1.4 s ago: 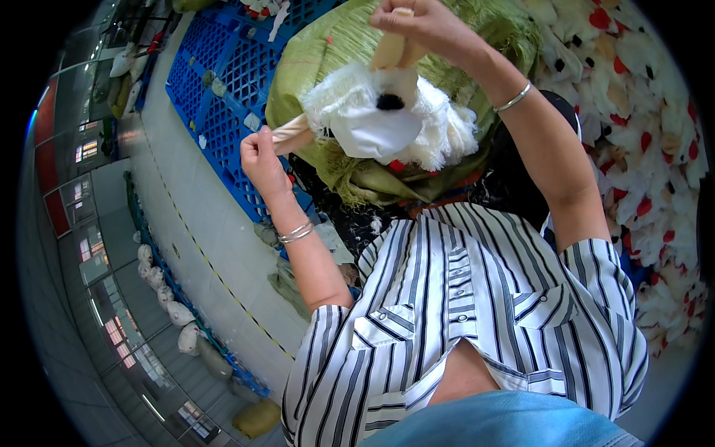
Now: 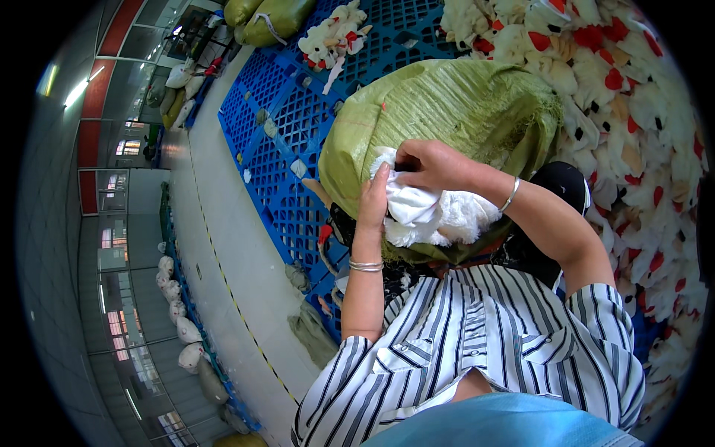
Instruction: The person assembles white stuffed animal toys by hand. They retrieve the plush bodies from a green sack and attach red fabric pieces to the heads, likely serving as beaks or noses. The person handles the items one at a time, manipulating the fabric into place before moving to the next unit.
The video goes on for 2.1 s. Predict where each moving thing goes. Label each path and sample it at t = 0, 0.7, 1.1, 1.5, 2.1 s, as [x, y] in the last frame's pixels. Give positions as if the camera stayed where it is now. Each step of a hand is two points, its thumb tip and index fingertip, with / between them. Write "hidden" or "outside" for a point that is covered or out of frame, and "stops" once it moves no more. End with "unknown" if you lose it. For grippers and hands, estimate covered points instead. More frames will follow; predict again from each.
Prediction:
white plush toy skin: [427, 210] [437, 205] [424, 212] [417, 199] [423, 195]
left hand: [384, 166]/[400, 166] [402, 187]/[409, 181] [381, 168]/[397, 162] [359, 169]/[375, 155] [385, 172]/[392, 159]
right hand: [404, 178]/[405, 165] [415, 148]/[422, 142] [397, 189]/[410, 181] [415, 133]/[426, 147] [412, 158]/[409, 151]

